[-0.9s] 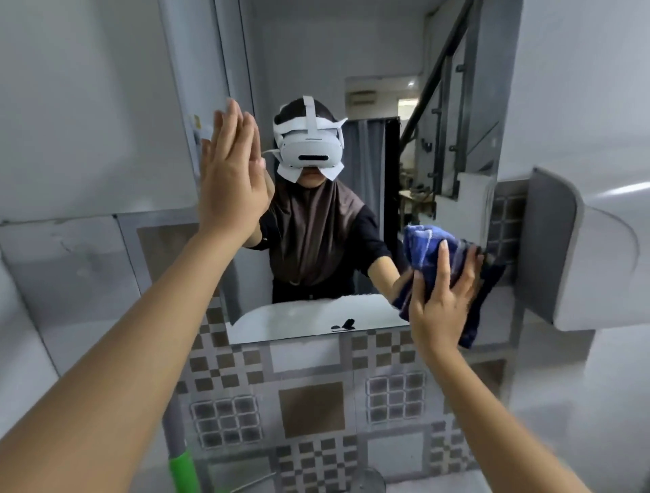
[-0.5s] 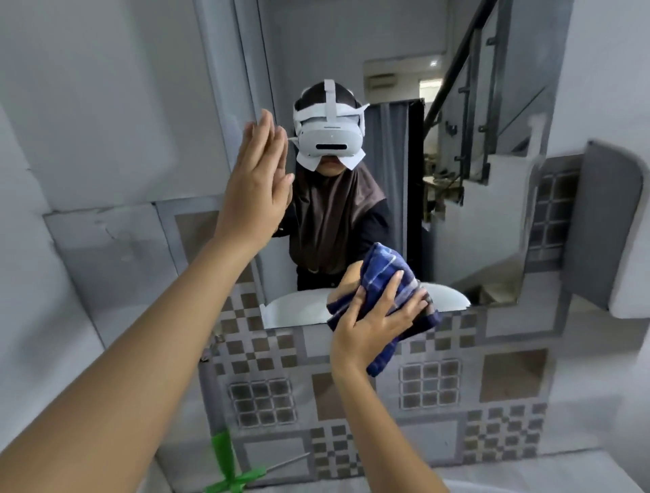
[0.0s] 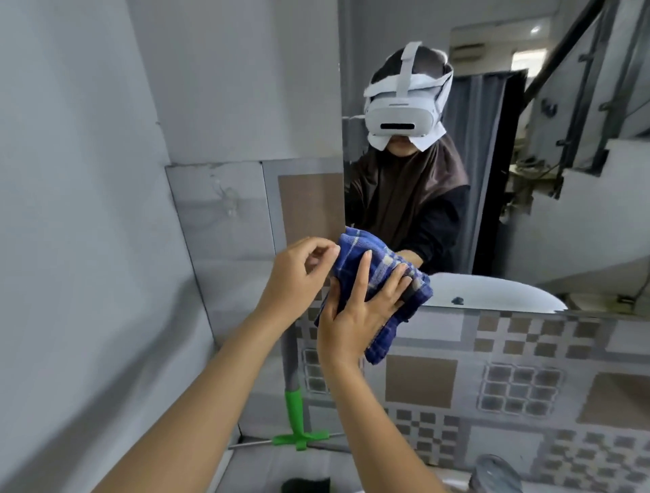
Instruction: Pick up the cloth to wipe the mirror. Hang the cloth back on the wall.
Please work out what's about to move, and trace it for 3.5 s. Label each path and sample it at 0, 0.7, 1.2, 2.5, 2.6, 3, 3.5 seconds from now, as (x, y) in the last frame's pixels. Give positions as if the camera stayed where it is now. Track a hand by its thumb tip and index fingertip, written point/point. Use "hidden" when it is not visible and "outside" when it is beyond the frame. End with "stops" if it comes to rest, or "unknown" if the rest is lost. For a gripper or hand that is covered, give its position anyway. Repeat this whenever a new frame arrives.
blue plaid cloth: (376, 285) (341, 292) (327, 433) (229, 233) (227, 234) (215, 236) (225, 240)
left hand: (336, 247)/(341, 247) (338, 247)/(341, 249) (307, 329)/(314, 328) (200, 178)/(205, 177) (203, 183)/(206, 179) (195, 198)/(205, 181) (204, 208)/(218, 199)
right hand: (338, 277)/(367, 253) (363, 296)/(381, 255) (353, 344)/(341, 338) (240, 175)/(237, 178) (241, 181)/(239, 179) (213, 190)/(224, 172) (225, 197)/(230, 189)

